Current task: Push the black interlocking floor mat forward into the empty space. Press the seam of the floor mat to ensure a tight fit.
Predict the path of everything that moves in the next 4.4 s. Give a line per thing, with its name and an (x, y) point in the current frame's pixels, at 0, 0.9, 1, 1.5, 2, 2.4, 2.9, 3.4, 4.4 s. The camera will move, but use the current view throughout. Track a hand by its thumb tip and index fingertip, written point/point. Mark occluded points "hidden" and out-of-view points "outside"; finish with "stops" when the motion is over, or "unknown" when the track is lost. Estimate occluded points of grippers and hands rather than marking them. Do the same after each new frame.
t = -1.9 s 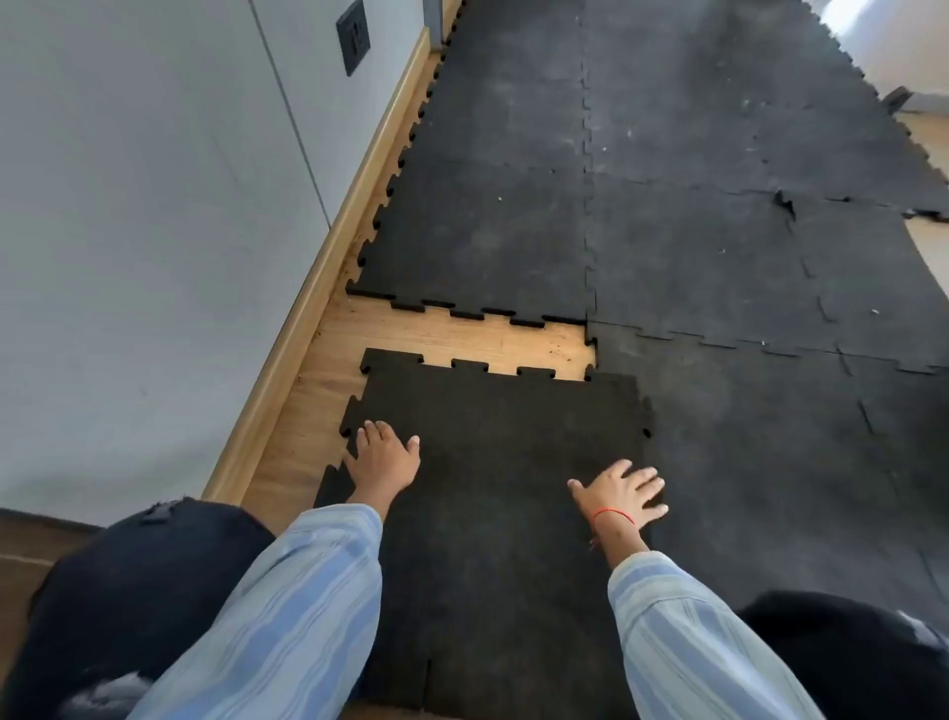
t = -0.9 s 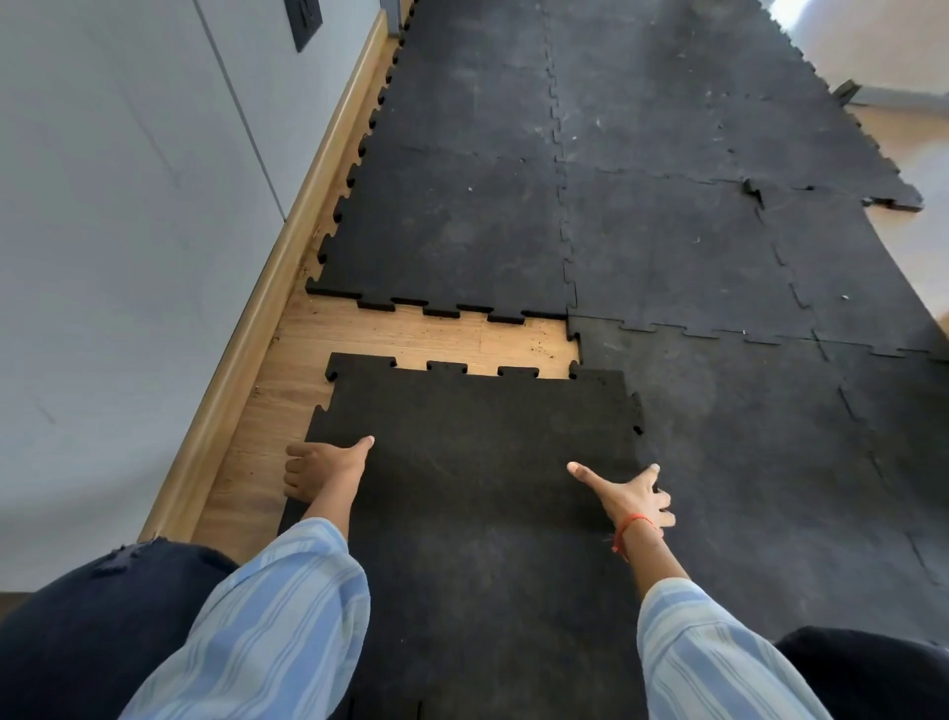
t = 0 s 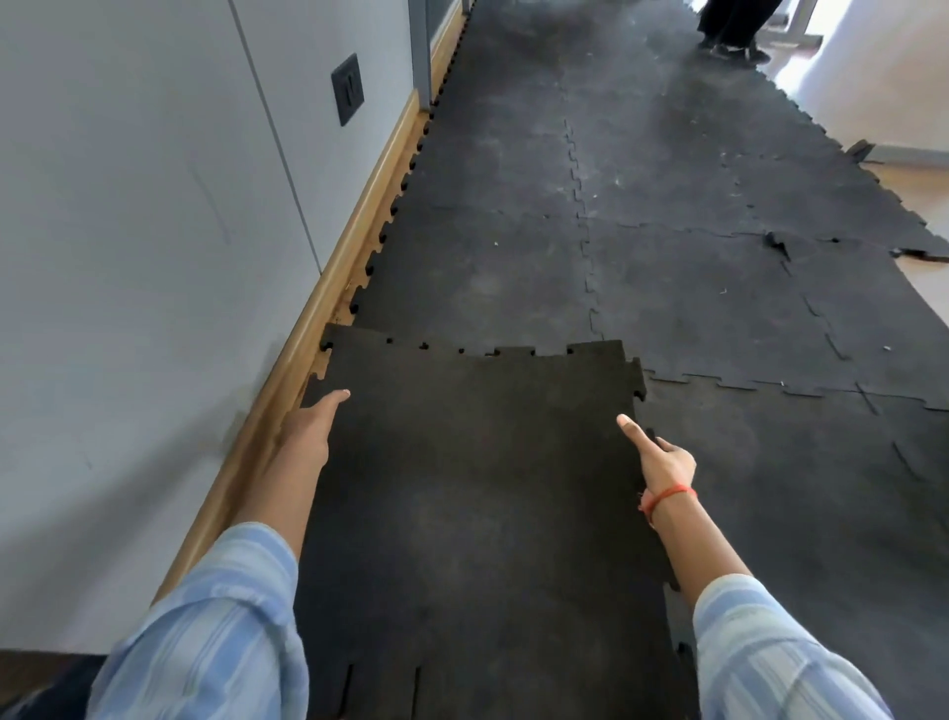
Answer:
black interlocking floor mat tile: (477, 512) (470, 490) (471, 490) (464, 492) (466, 489) (476, 498) (466, 497) (458, 482) (461, 478)
left hand: (351, 386)/(303, 413) (463, 512)/(422, 433) (458, 516)/(416, 439) (465, 535)/(427, 459) (481, 573)/(469, 485) (489, 578)/(483, 487) (482, 466)/(456, 439) (499, 415)/(479, 381) (481, 401)/(466, 339)
right hand: (618, 413)/(647, 438) (564, 477)/(626, 446) (561, 474)/(622, 439) (574, 547)/(602, 457) (584, 567)/(592, 498) (568, 498)/(566, 494) (557, 517)/(578, 467) (539, 493)/(573, 458) (557, 420)/(626, 394)

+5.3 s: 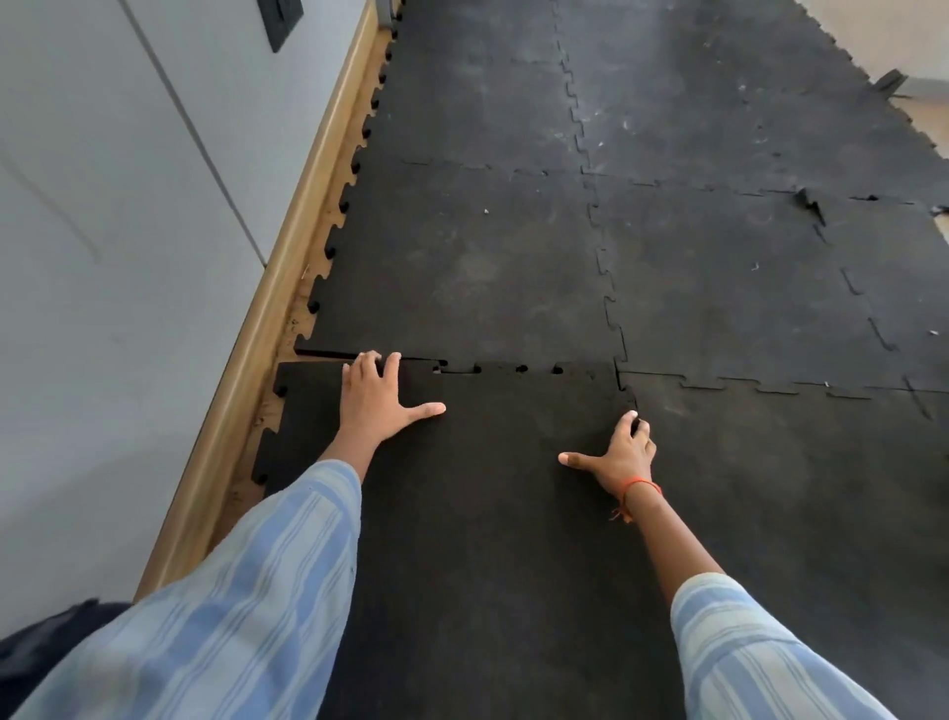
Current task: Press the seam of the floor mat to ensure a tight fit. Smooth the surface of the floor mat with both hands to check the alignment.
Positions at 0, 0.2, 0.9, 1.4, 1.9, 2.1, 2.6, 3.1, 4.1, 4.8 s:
black interlocking floor mat tile: (452, 534) (455, 535) (459, 533) (481, 526) (456, 529) (460, 532) (455, 529) (456, 528) (443, 522) (443, 522)
left hand: (444, 405)/(391, 349) (445, 388)/(378, 358) (455, 376)/(395, 362) (505, 380)/(423, 347) (463, 393)/(393, 347) (465, 390)/(400, 348) (468, 394)/(417, 345) (467, 396)/(422, 346) (503, 408)/(496, 366) (476, 399)/(425, 353)
right hand: (561, 454)/(634, 412) (561, 455)/(634, 413) (564, 452)/(640, 421) (584, 460)/(661, 437) (570, 443)/(635, 421) (572, 446)/(633, 419) (526, 440)/(577, 394) (529, 436)/(578, 397) (516, 433)/(560, 380) (520, 434)/(585, 371)

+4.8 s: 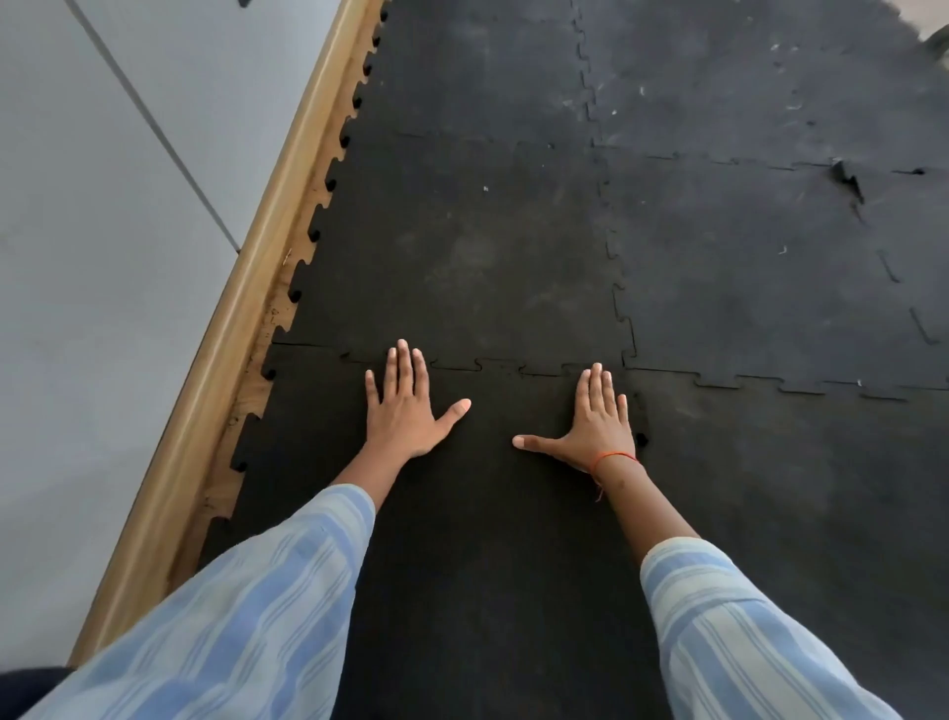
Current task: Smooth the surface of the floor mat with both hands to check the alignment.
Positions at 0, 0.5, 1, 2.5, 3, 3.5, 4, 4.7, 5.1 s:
left hand: (468, 400)/(414, 348) (497, 411)/(453, 359) (501, 413)/(467, 362) (532, 466)/(500, 414) (535, 498)/(506, 445) (535, 501)/(506, 447) (539, 507)/(512, 452) (555, 539)/(524, 482) (554, 538)/(522, 483)
right hand: (515, 440)/(589, 369) (528, 428)/(607, 362) (554, 440)/(630, 409) (595, 506)/(657, 479) (619, 573)/(683, 553) (614, 584)/(684, 561) (652, 638)/(722, 632) (628, 683)/(695, 661) (623, 668)/(661, 634)

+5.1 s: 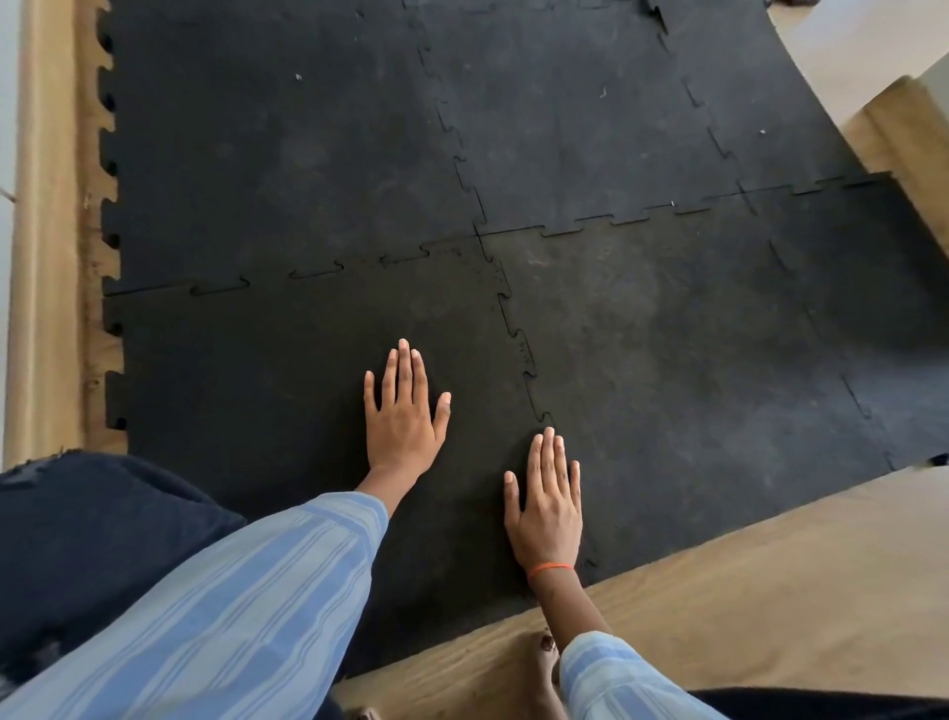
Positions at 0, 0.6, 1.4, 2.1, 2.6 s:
left hand: (442, 394)/(407, 359) (440, 394)/(411, 362) (400, 320)/(361, 271) (318, 323)/(265, 278) (266, 327)/(178, 287)
right hand: (513, 468)/(542, 438) (497, 368)/(517, 331) (438, 288)/(443, 249) (358, 307)/(354, 264) (376, 318)/(404, 241)

